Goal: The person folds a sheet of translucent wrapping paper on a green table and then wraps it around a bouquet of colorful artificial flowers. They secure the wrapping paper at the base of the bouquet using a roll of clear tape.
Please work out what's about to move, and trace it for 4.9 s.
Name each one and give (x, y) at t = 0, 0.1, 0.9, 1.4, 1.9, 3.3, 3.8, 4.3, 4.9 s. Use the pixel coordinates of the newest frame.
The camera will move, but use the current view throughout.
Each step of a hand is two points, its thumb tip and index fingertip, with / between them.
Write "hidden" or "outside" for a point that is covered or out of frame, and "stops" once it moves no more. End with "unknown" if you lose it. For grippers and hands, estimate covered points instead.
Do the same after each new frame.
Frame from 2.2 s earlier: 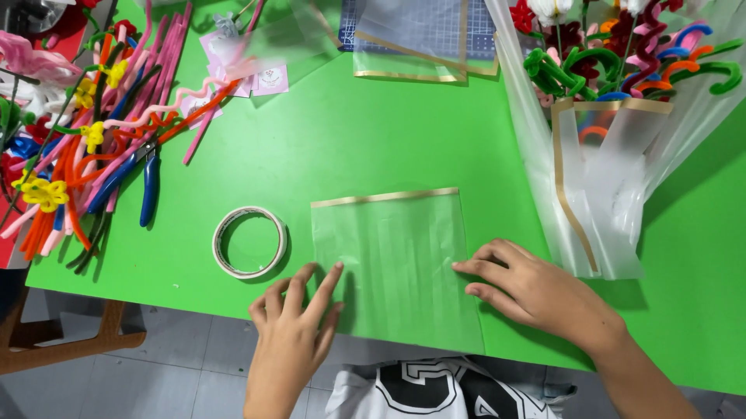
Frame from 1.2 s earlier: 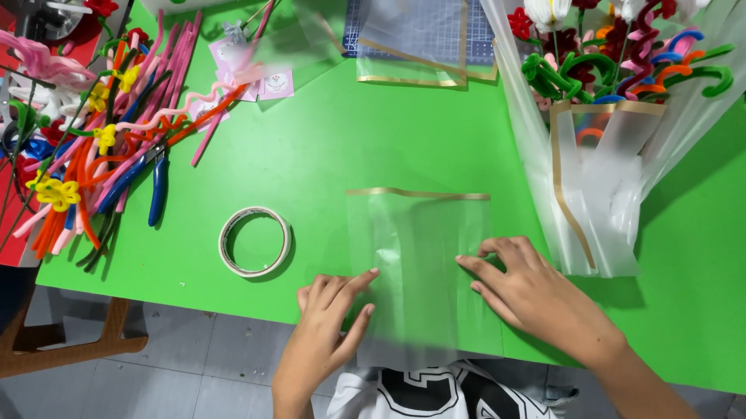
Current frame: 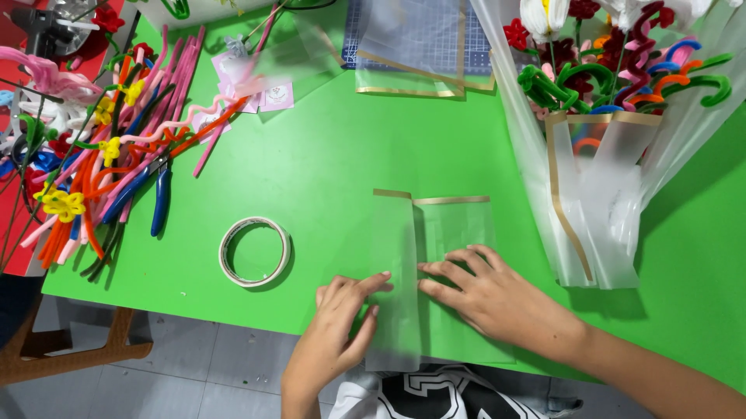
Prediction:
left hand: (375, 312)/(391, 282) (365, 312)/(381, 281) (402, 322)/(401, 277) (418, 328)/(400, 268) (402, 319)/(385, 258) (374, 312)/(370, 260) (380, 314)/(380, 261) (367, 308)/(363, 236) (407, 323)/(408, 251)
right hand: (449, 301)/(420, 283) (451, 298)/(410, 279) (449, 302)/(420, 284) (446, 301)/(420, 284) (450, 301)/(414, 288) (459, 297)/(402, 298) stops

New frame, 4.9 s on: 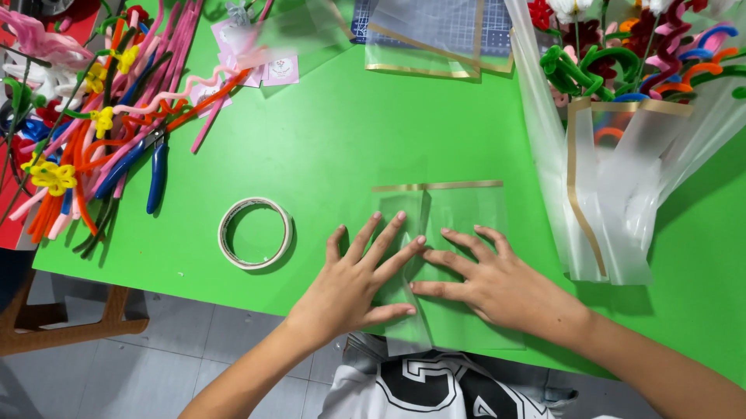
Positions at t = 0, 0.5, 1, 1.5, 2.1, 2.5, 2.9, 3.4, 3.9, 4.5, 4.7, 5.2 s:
translucent wrapping sheet with gold edge: (444, 267) (446, 241) (422, 209) (435, 225) (421, 231) (422, 234) (436, 226) (433, 226) (426, 225) stops
left hand: (417, 312)/(423, 240) (367, 239)/(383, 215) (377, 272)/(383, 238) (371, 269)/(376, 258) (357, 248)/(373, 240) (359, 250)/(373, 243) (390, 303)/(383, 264) (377, 280)/(381, 270) (364, 262)/(379, 264) (358, 265)/(374, 259) (355, 271)/(379, 257) (346, 277)/(393, 260)
right hand: (458, 297)/(411, 287) (494, 275)/(434, 266) (485, 272)/(473, 235) (496, 274)/(486, 258) (529, 278)/(465, 257) (494, 276)/(467, 253) (484, 285)/(487, 262) (487, 285)/(483, 268) (488, 280)/(481, 263) (490, 271)/(470, 247) (491, 271)/(469, 246) (484, 272)/(471, 248)

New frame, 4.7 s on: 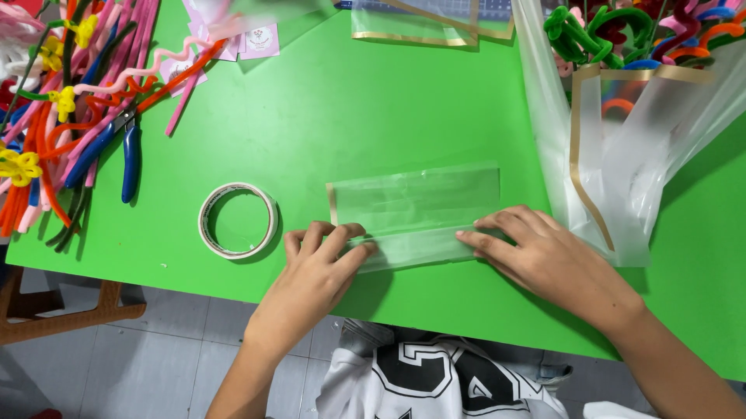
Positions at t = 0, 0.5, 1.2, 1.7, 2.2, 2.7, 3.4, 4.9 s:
translucent wrapping sheet with gold edge: (417, 220) (419, 218) (418, 212) (419, 209) (419, 211) (418, 244) (415, 246) (444, 250)
left hand: (345, 262)/(369, 247) (335, 268)/(384, 250) (335, 266)/(379, 236) (348, 260)/(381, 240) (365, 278)/(402, 245) (357, 296)/(390, 269) (386, 296)/(393, 274) (384, 318)/(424, 307)
right hand: (487, 259)/(464, 233) (480, 261)/(466, 235) (483, 267)/(455, 242) (507, 254)/(454, 239) (502, 258)/(452, 248) (468, 263)/(444, 223) (442, 235)/(412, 195) (484, 329)/(466, 303)

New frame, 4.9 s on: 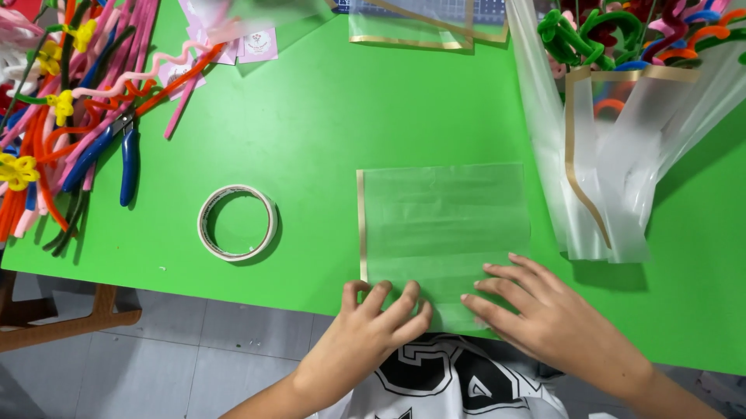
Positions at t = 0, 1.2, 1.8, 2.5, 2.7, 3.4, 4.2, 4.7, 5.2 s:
translucent wrapping sheet with gold edge: (444, 248) (436, 223) (431, 226) (434, 224) (439, 225) (439, 231) (435, 219) stops
left hand: (385, 316)/(425, 305) (408, 283)/(413, 248) (398, 265)/(393, 262) (391, 271)/(392, 265) (391, 270)/(392, 265) (403, 293)/(406, 262) (400, 301)/(410, 261) (368, 288)/(403, 275) (400, 284)/(406, 266)
right hand: (485, 325)/(466, 300) (489, 280)/(474, 252) (494, 274)/(488, 257) (498, 271)/(492, 255) (500, 271)/(488, 250) (494, 277)/(490, 253) (487, 298)/(480, 266) (505, 286)/(488, 277) (482, 289)/(477, 273)

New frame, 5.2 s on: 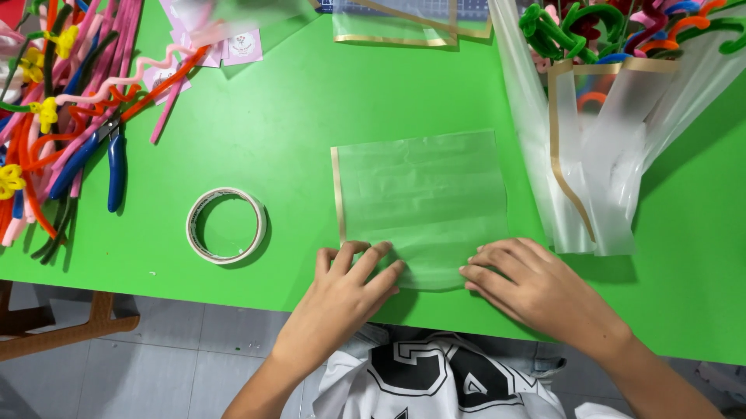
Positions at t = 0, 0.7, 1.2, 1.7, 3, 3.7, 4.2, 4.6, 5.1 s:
translucent wrapping sheet with gold edge: (422, 215) (429, 227) (424, 234) (417, 253) (411, 216) (433, 283) (416, 247) (424, 235) (425, 220)
left hand: (390, 284)/(395, 266) (383, 286)/(386, 282) (366, 272)/(378, 262) (341, 268)/(389, 237) (355, 271)/(382, 252) (357, 306)/(352, 226) (339, 267)/(315, 200) (364, 294)/(369, 265) (371, 284)/(375, 261)
right hand: (471, 287)/(466, 271) (482, 292)/(440, 277) (480, 274)/(459, 253) (478, 273)/(469, 255) (480, 272)/(469, 253) (550, 251)/(541, 214) (543, 216)/(488, 198) (482, 241)/(449, 200) (458, 292)/(445, 256)

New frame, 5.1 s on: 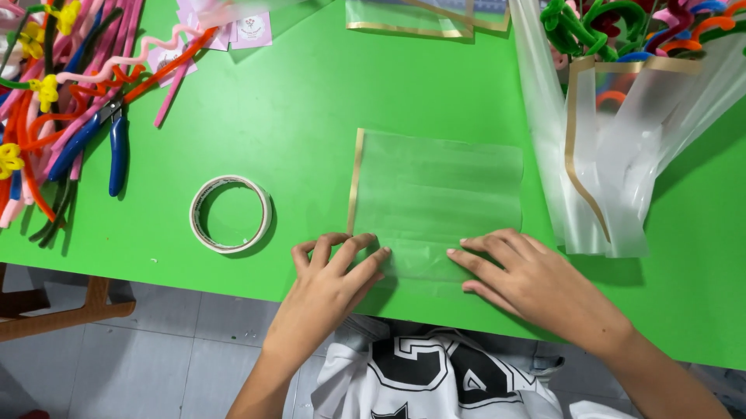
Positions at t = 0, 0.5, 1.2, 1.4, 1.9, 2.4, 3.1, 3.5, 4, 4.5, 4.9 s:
translucent wrapping sheet with gold edge: (435, 214) (433, 212) (429, 214) (432, 212) (432, 213) (432, 216) (428, 233) (429, 236) (427, 255) stops
left hand: (377, 277)/(383, 253) (378, 273)/(380, 256) (375, 256)/(378, 241) (374, 250)/(379, 239) (363, 250)/(383, 238) (351, 238)/(373, 230) (383, 303)/(413, 270) (385, 290)/(412, 272) (406, 295)/(431, 270) (415, 303)/(435, 264) (417, 303)/(435, 261)
right hand: (466, 288)/(454, 251) (492, 275)/(461, 251) (504, 259)/(460, 233) (504, 255)/(459, 228) (486, 264)/(438, 257) (461, 274)/(433, 269) (486, 272)/(442, 253) (446, 211)/(436, 161) (434, 238)/(432, 233) (428, 246)/(418, 232) (428, 246)/(423, 219)

